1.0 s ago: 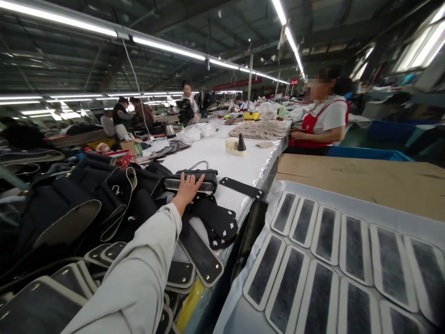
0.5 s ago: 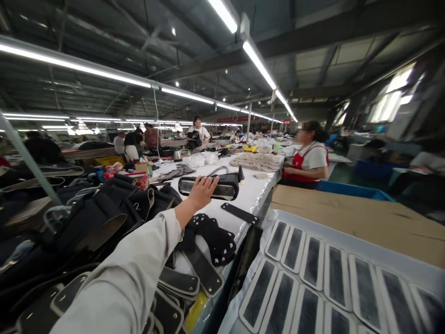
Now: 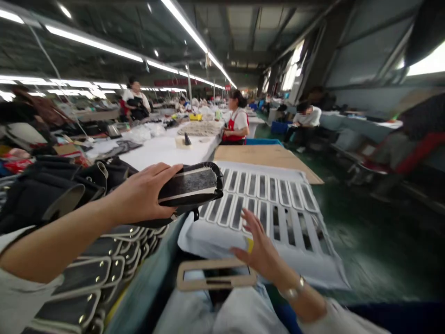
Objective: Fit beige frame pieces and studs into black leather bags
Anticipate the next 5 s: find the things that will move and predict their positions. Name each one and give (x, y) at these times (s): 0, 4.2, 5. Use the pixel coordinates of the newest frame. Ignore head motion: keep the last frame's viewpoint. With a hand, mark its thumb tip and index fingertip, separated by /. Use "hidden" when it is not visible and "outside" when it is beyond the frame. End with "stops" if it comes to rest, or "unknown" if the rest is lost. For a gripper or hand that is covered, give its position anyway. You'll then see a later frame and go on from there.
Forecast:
black leather bag: (182, 190) (216, 285) (219, 283)
left hand: (175, 207)/(183, 170) (170, 260)/(176, 259) (222, 297)/(218, 259)
right hand: (234, 249)/(244, 212) (256, 259)/(246, 258) (248, 286)/(251, 262)

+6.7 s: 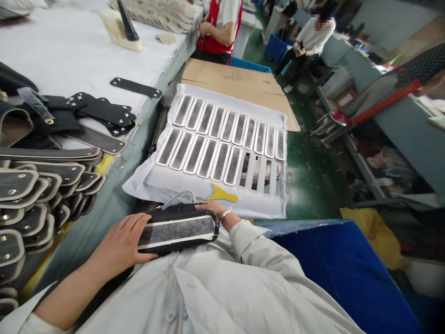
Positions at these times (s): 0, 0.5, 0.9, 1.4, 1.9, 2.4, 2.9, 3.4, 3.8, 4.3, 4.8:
black leather bag: (177, 231) (169, 233) (168, 236) (168, 234) (169, 235) (169, 234) (169, 236) (174, 236) (171, 235) (169, 236) (161, 235)
left hand: (151, 248)/(151, 219) (200, 247)/(200, 210) (204, 243)/(204, 211) (204, 240)/(204, 210) (203, 238)/(205, 212) (202, 235)/(206, 213) (200, 235)/(206, 213) (131, 243)/(133, 222) (113, 247)/(118, 227) (102, 251)/(113, 234) (109, 256)/(114, 233)

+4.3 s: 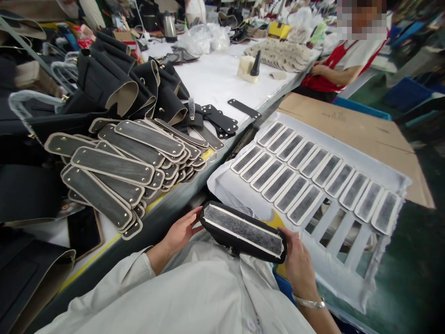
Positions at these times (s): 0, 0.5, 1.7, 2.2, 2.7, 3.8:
black leather bag: (243, 235) (239, 230) (240, 227) (232, 229) (225, 227) (224, 227)
left hand: (197, 214)/(202, 207) (201, 221)/(202, 206) (204, 223)/(202, 207) (204, 230)/(213, 200) (203, 229)/(213, 201) (198, 224)/(210, 200)
right hand: (291, 236)/(278, 227) (213, 235)/(213, 202) (212, 229)/(213, 199) (207, 218)/(211, 201) unknown

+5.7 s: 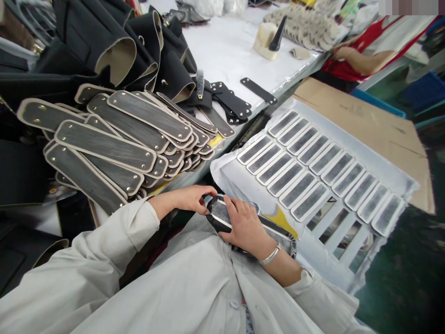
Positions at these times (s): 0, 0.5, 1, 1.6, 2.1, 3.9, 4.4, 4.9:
black leather bag: (249, 228) (249, 229) (248, 229) (245, 230) (243, 235) (251, 240) (254, 245) (250, 260)
left hand: (206, 213)/(217, 200) (210, 220)/(216, 197) (210, 226)/(223, 193) (219, 231)/(237, 205) (221, 235)/(239, 210) (131, 95)/(130, 103) unknown
right hand: (222, 231)/(225, 197) (221, 233)/(225, 198) (225, 232)/(235, 200) (256, 255)/(268, 223) (253, 261)/(267, 227) (265, 241)/(266, 211) (243, 214)/(241, 189) (218, 217)/(222, 156)

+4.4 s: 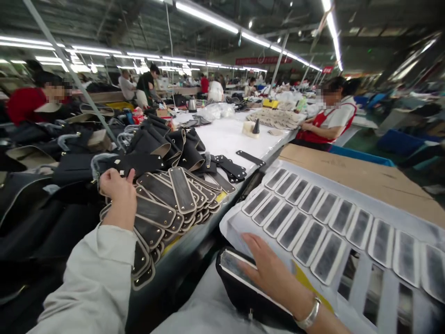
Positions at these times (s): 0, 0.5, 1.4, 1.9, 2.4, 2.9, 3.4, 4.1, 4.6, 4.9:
black leather bag: (256, 289) (240, 278) (247, 288) (245, 289) (244, 278) (247, 276) (249, 275) (247, 277) (249, 281) (249, 282)
right hand: (242, 257)/(239, 234) (220, 252)/(219, 210) (252, 278)/(248, 250) (245, 287)/(241, 257) (250, 288)/(243, 259) (250, 286)/(242, 258) (251, 286)/(243, 258) (252, 287)/(245, 259) (251, 287)/(244, 260) (250, 291)/(244, 261)

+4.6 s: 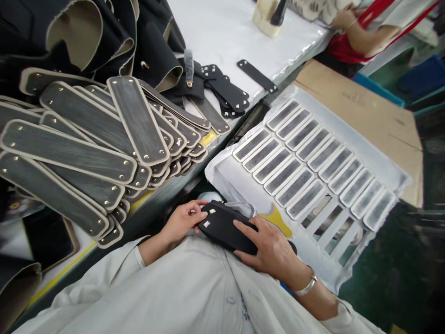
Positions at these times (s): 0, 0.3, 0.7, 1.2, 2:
black leather bag: (238, 242) (237, 245) (245, 252) (250, 257) (259, 258)
studded black leather base panel: (243, 232) (244, 234) (249, 241) (252, 244) (260, 246)
left hand: (208, 213)/(199, 220) (206, 217)/(198, 213) (204, 220)/(204, 217) (272, 274)/(276, 263) (277, 273)/(290, 262)
right hand: (239, 250)/(235, 223) (238, 254)/(234, 225) (292, 252)/(291, 248) (308, 270)/(305, 280) (302, 269)/(303, 282)

